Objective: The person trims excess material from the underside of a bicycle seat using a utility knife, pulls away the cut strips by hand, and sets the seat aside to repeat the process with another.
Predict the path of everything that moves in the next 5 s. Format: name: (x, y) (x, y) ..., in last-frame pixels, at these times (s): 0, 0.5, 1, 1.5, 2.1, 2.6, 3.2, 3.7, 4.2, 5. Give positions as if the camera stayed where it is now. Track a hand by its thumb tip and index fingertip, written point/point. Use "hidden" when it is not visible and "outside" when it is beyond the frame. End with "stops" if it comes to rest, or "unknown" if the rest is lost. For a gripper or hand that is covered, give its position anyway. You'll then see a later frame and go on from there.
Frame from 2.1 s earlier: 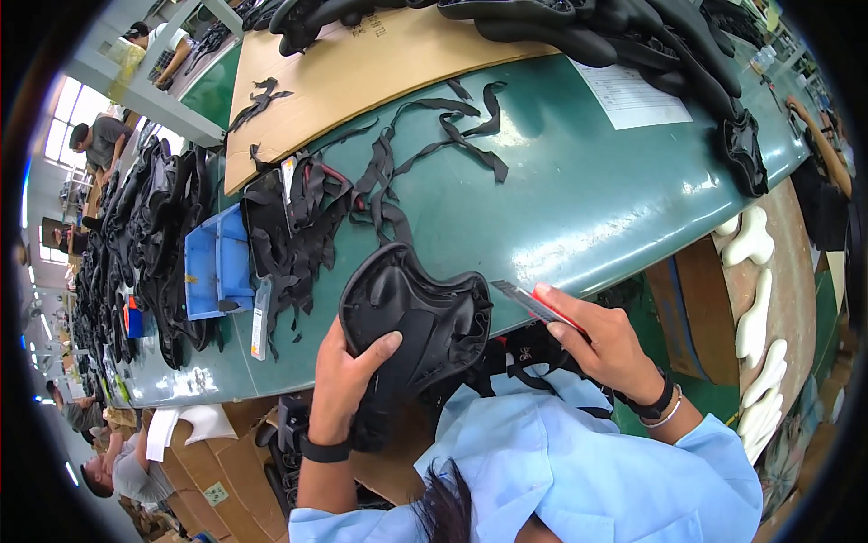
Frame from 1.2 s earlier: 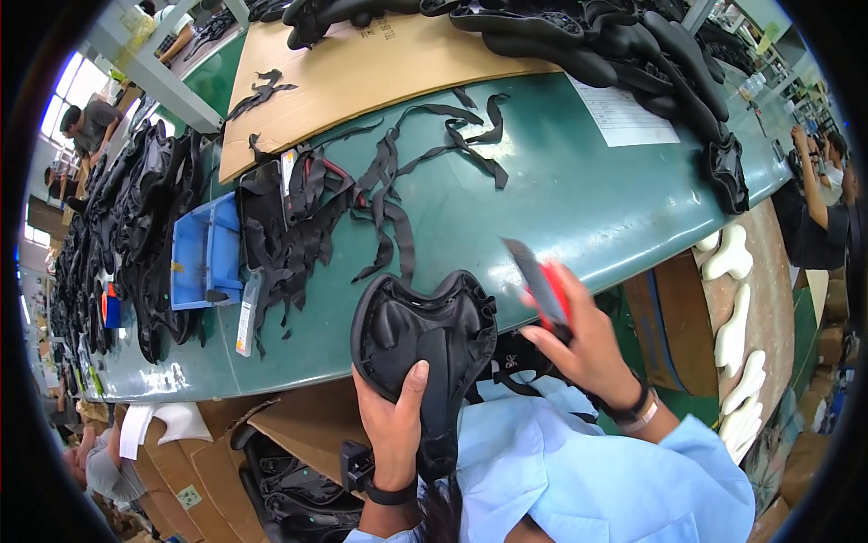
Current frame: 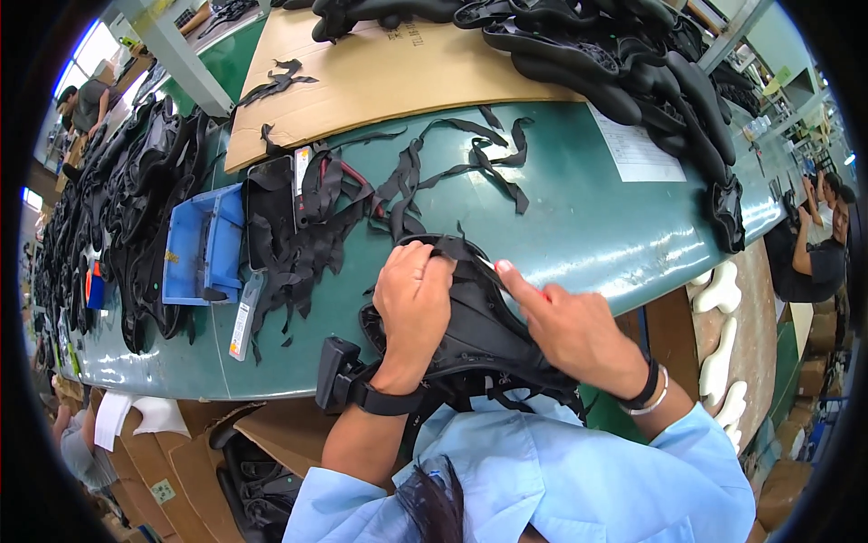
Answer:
red utility knife: (513, 288) (556, 293) (590, 269) (580, 286) (569, 310) (583, 329) (567, 337) (575, 269) (564, 281) (538, 359)
black bicycle seat: (468, 330) (447, 321) hidden hidden hidden hidden hidden hidden hidden hidden
black bicycle seat with green dot: hidden hidden (560, 45) (564, 29) (448, 271) (483, 276) (475, 272) (474, 292) (478, 302) (490, 314)
left hand: (440, 260)/(439, 272) (422, 312)/(370, 269) (387, 119)/(373, 121) (560, 34)/(556, 44) (506, 326)/(494, 318) (473, 318)/(480, 306) (488, 307)/(481, 300) (518, 317)/(513, 308) (523, 286)/(512, 285) (458, 270)/(444, 270)
right hand: (531, 315)/(505, 263) (547, 308)/(543, 284) (580, 278)/(577, 268) (567, 297)/(570, 281) (553, 337)/(558, 302) (587, 344)/(584, 304) (600, 359)/(545, 332) (569, 293)/(584, 243) (569, 295)/(573, 246) (560, 392)/(545, 332)

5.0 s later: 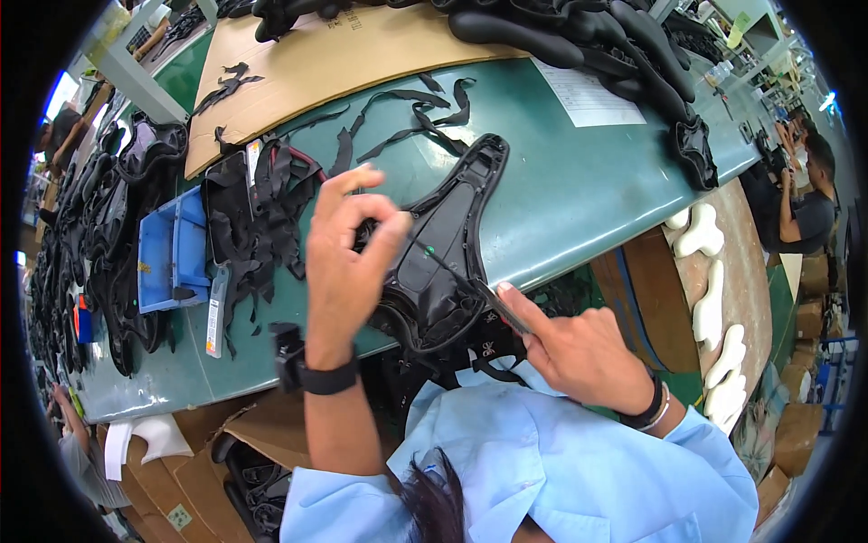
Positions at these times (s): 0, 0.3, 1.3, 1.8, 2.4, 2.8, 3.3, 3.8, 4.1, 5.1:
red utility knife: (507, 311) (509, 267) (534, 279) (530, 314) (536, 270) (498, 259) (522, 316) (468, 268) (461, 200) (488, 233)
black bicycle seat with green dot: (434, 258) (419, 288) (438, 288) (432, 277) (399, 290) (398, 293) (407, 315) (415, 306) (449, 278) (445, 279)
left hand: (405, 224)/(392, 228) (370, 302)/(360, 299) (461, 250)/(449, 250) (380, 167)/(380, 173) (387, 288)/(370, 255) (385, 285)/(370, 258) (399, 309)/(369, 296) (400, 283)/(374, 281) (463, 306)/(476, 310) (410, 196)/(409, 220)
right hand: (536, 345)/(509, 281) (544, 282)/(497, 243) (558, 300)/(524, 257) (533, 348)/(541, 282) (550, 289)/(540, 241) (520, 291)/(491, 247) (531, 343)/(522, 290) (483, 308)/(462, 260) (460, 228)/(440, 190) (518, 263)/(483, 218)

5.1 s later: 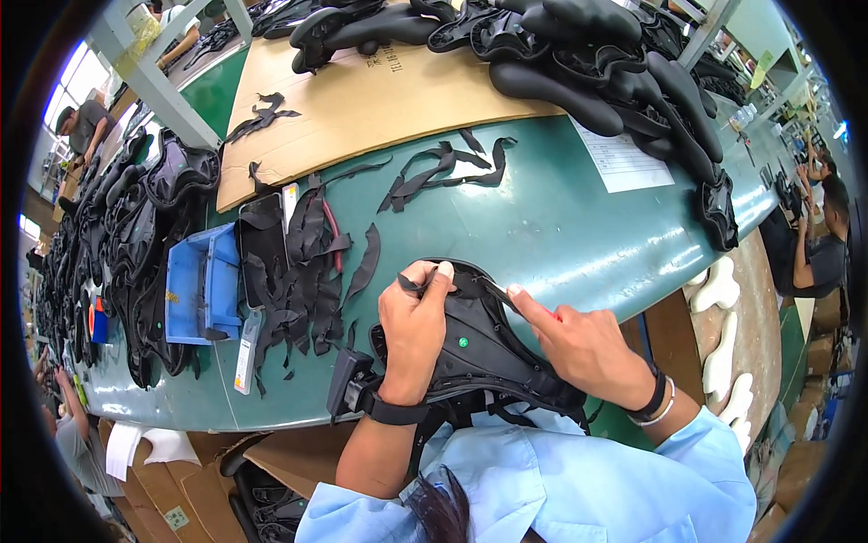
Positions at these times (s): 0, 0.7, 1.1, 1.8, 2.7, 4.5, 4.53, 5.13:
red utility knife: (518, 304) (539, 352) (565, 390) (551, 326) (594, 287) (297, 407) (297, 409) (342, 410)
black bicycle seat with green dot: (475, 346) (461, 347) (470, 346) (166, 213) hidden (133, 207) stops
black bicycle seat: hidden hidden hidden (563, 93) (538, 102) (474, 230) stops
red-handled pliers: (330, 224) (330, 224) (330, 224) (330, 224) (330, 224) (327, 207) (323, 211) (383, 380)
left hand: (447, 265)/(444, 287) (501, 331)/(488, 330) (470, 324)/(477, 328) (143, 253)/(170, 216) (538, 139)/(526, 137) (325, 417)/(310, 403) (327, 421)/(313, 405) (364, 440)/(355, 412)
right hand: (544, 333)/(515, 291) (558, 369)/(535, 326) (586, 413)/(567, 373) (538, 347)/(536, 320) (577, 293)/(581, 281) (332, 244)/(347, 209) (340, 253)/(354, 221) (412, 389)/(414, 373)

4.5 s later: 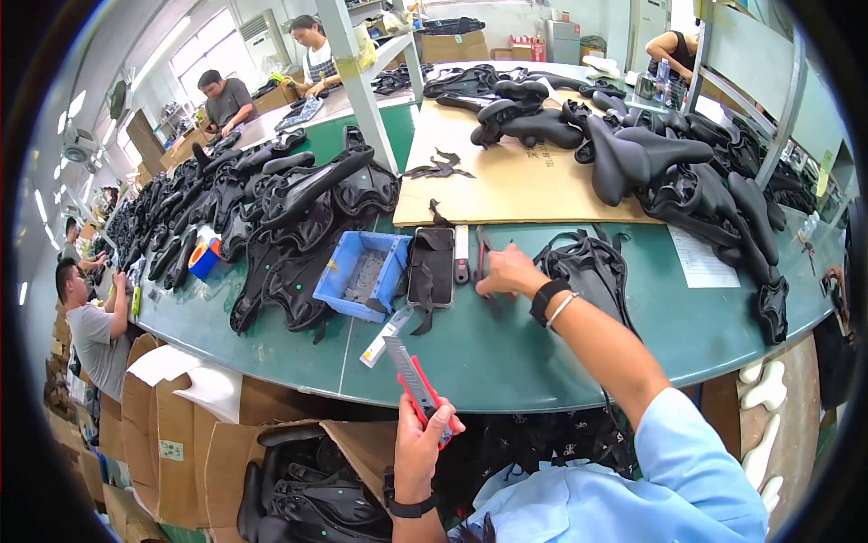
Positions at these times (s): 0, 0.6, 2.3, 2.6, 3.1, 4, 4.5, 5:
red utility knife: (419, 390) (460, 400) (533, 351) (659, 341) (661, 376) (653, 402) (629, 375) (647, 409)
black bicycle seat: (594, 282) (594, 282) (594, 282) (594, 282) (597, 348) (593, 362) (590, 356) (598, 352)
red-handled pliers: (481, 255) (520, 369) (468, 305) stops
left hand: (444, 405)/(431, 392) (473, 425)/(466, 408) (497, 362)/(505, 329) (550, 284)/(550, 273) (551, 347)/(547, 333) (610, 365)/(600, 363) (597, 367)/(595, 365) (606, 368)/(601, 367)
right hand: (483, 292)/(498, 273) (529, 390)/(535, 377) (536, 381)/(531, 352) (644, 356)/(656, 342) (649, 398)/(655, 378) (641, 415)/(651, 396) (636, 397)/(638, 356) (648, 439)/(652, 396)

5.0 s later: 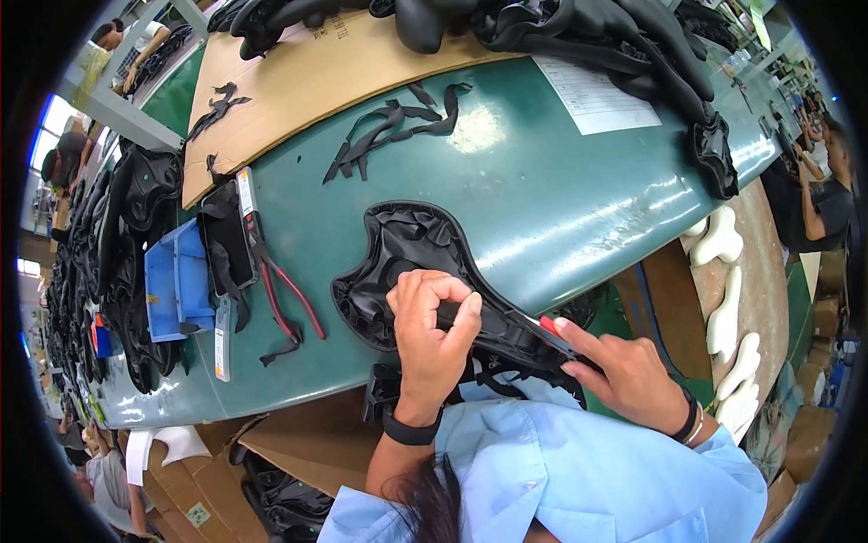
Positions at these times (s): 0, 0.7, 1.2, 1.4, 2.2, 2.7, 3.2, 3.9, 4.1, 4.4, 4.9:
red utility knife: (553, 337) (529, 343) (536, 305) (532, 300) (447, 287) (508, 257) (557, 321) (554, 335) (549, 332) (540, 316) (534, 298)
black bicycle seat: (441, 292) (433, 282) (429, 308) (411, 312) (408, 326) (426, 331) (437, 332) (438, 331) (442, 334) (432, 332) (437, 326)
left hand: (471, 297)/(461, 301) (407, 314)/(399, 296) (403, 293)/(368, 284) (389, 291)/(388, 274) (398, 320)/(388, 299) (482, 291)/(464, 287) (472, 289)/(450, 310) (396, 250)/(381, 286) (437, 261)/(422, 292) (476, 277)/(466, 292) (431, 318)/(410, 262)
right hand: (565, 374)/(557, 319) (523, 375)/(526, 332) (521, 329)/(535, 289) (541, 327)/(528, 286) (487, 315)/(457, 267) (508, 291)/(501, 226) (564, 352)/(535, 304) (563, 366)/(543, 318) (568, 366)/(552, 317) (556, 349)/(540, 297) (544, 324)/(532, 273)

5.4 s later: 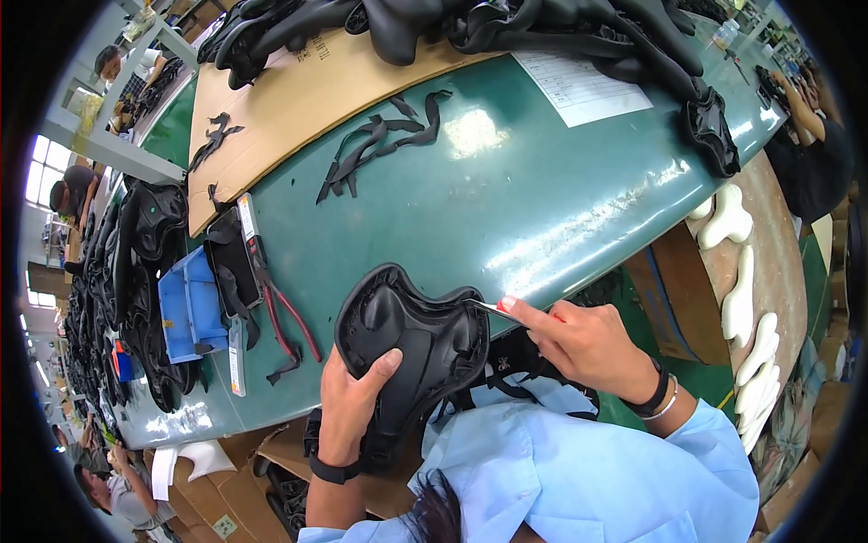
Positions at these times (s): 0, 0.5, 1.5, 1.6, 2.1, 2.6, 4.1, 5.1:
red utility knife: (513, 312) (532, 378) (441, 220) (471, 239) (505, 266) (461, 220) (578, 226) (538, 249)
black bicycle seat: (404, 350) (420, 375) (443, 331) (442, 330) (439, 333) (453, 335) (237, 139) hidden
black padded bicycle saddle: hidden hidden (240, 53) (240, 53) (240, 53) (240, 53) (240, 53) (205, 69)
left hand: (395, 354)/(377, 326) (409, 381)/(375, 355) (430, 255)/(414, 260) (419, 250)/(410, 266) (414, 255)/(406, 249) (446, 266)/(433, 254) (212, 158)/(219, 157) (176, 73)/(164, 72)
right hand: (541, 337)/(508, 296) (537, 406)/(532, 348) (456, 256)/(438, 202) (497, 270)/(461, 212) (513, 298)/(493, 238) (461, 260)/(453, 193) (572, 236)/(570, 216) (533, 263)/(534, 247)

